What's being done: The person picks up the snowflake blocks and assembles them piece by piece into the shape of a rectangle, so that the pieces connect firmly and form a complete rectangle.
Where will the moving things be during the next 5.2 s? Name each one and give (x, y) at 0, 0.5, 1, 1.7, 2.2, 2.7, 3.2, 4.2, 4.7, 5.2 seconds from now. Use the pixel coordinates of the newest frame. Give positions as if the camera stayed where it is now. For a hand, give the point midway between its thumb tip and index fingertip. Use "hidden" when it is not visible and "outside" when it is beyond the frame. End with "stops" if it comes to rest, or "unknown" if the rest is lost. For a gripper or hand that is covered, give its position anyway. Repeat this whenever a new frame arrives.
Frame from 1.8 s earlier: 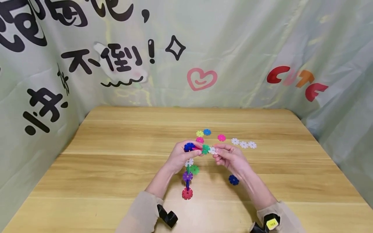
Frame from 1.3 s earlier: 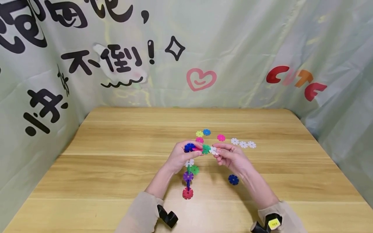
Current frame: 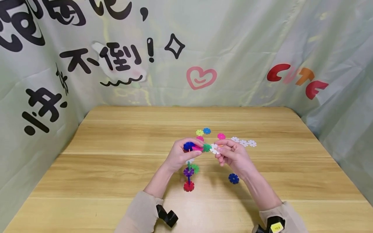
multicolored snowflake block assembly: (190, 161) (191, 160) (191, 160) (189, 165) (188, 166) (184, 163) (181, 166) stops
white snowflake block: (214, 149) (214, 148) (215, 147) (211, 150) (211, 149) (205, 144) (204, 147) stops
white snowflake block: (235, 139) (235, 139) (235, 139) (235, 139) (235, 139) (235, 139) (235, 139) (236, 143) (237, 143) (226, 142)
right hand: (219, 147) (219, 146) (220, 145) (217, 147) (222, 145) (245, 138) (247, 138) (240, 144) (241, 143) (230, 143)

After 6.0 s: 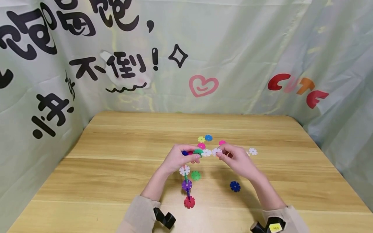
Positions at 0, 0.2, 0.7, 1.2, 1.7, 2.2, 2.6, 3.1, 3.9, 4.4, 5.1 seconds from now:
multicolored snowflake block assembly: (185, 170) (184, 171) (183, 171) (183, 172) (185, 171) (197, 168) (196, 175) (196, 176) (192, 175) stops
white snowflake block: (217, 152) (215, 153) (215, 155) (214, 155) (215, 151) (212, 144) (205, 148) (203, 148) (196, 146) stops
left hand: (204, 155) (204, 154) (204, 155) (203, 156) (203, 152) (205, 151) (207, 150) (205, 150) (200, 149) stops
right hand: (221, 156) (219, 157) (219, 160) (217, 160) (218, 157) (217, 146) (211, 149) (214, 149) (231, 148) (223, 152) (224, 154)

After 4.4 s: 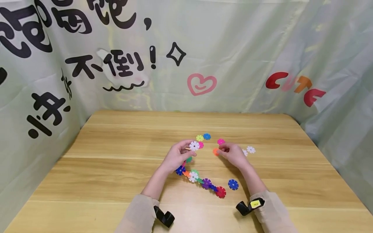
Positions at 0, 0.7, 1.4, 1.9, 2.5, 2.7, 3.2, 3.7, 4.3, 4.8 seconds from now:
multicolored snowflake block assembly: (191, 175) (191, 175) (191, 176) (192, 176) (193, 175) (193, 175) (194, 176) (195, 176) (196, 175) (199, 174)
orange snowflake block: (216, 151) (219, 153) (219, 146) (211, 148) (205, 148) stops
left hand: (198, 147) (198, 146) (199, 147) (199, 147) (200, 145) (201, 145) (202, 146) (203, 145) (204, 147) (206, 149)
right hand: (221, 151) (222, 153) (222, 148) (213, 149) (210, 146) (210, 147) stops

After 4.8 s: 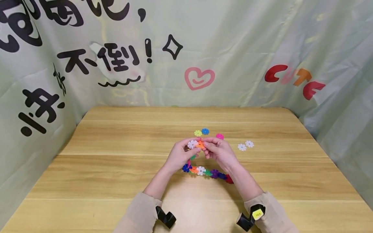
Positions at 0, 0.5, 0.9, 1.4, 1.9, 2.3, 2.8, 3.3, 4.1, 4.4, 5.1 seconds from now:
white snowflake block: (242, 147) (242, 147) (242, 147) (242, 147) (242, 147) (242, 149) (240, 148) (226, 144) (208, 147) stops
right hand: (205, 143) (207, 143) (223, 137) (245, 135) (246, 147) (246, 151) (243, 147) (230, 145) (210, 149) stops

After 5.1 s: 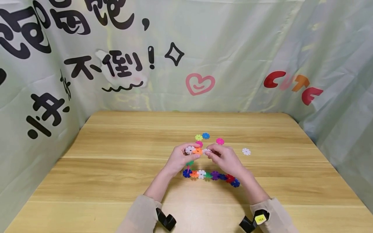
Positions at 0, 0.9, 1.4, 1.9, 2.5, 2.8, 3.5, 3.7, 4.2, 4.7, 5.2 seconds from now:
orange snowflake block: (199, 151) (198, 151) (197, 151) (194, 153) (193, 151) stops
white snowflake block: (206, 151) (205, 150) (205, 150) (202, 151) stops
white snowflake block: (247, 151) (247, 151) (247, 151) (247, 151) (247, 151) (247, 151) (247, 151) (247, 151) (246, 151) (246, 152) (234, 146)
right hand: (209, 154) (208, 154) (208, 155) (207, 155) (214, 150) (225, 143) (251, 146) (250, 150) (250, 153) (250, 151) (236, 146)

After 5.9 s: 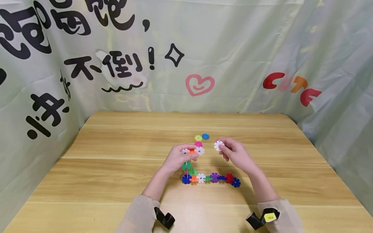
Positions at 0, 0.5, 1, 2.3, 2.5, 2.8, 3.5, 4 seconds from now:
multicolored snowflake block assembly: (198, 178) (197, 178) (198, 178) (198, 181) (198, 181) (197, 182) (196, 184) (190, 182)
orange snowflake block: (192, 151) (192, 152) (193, 152) (193, 154) (191, 154) (188, 155) (187, 155) (182, 153)
white snowflake block: (200, 151) (200, 152) (200, 152) (200, 153) (198, 153) (194, 153) (194, 154) (189, 152)
white snowflake block: (219, 146) (211, 150) (208, 152) (206, 153) (204, 153) (200, 154) (200, 154) (196, 153)
right hand: (221, 146) (214, 149) (211, 151) (211, 151) (210, 151) (207, 152) (206, 153) (222, 145)

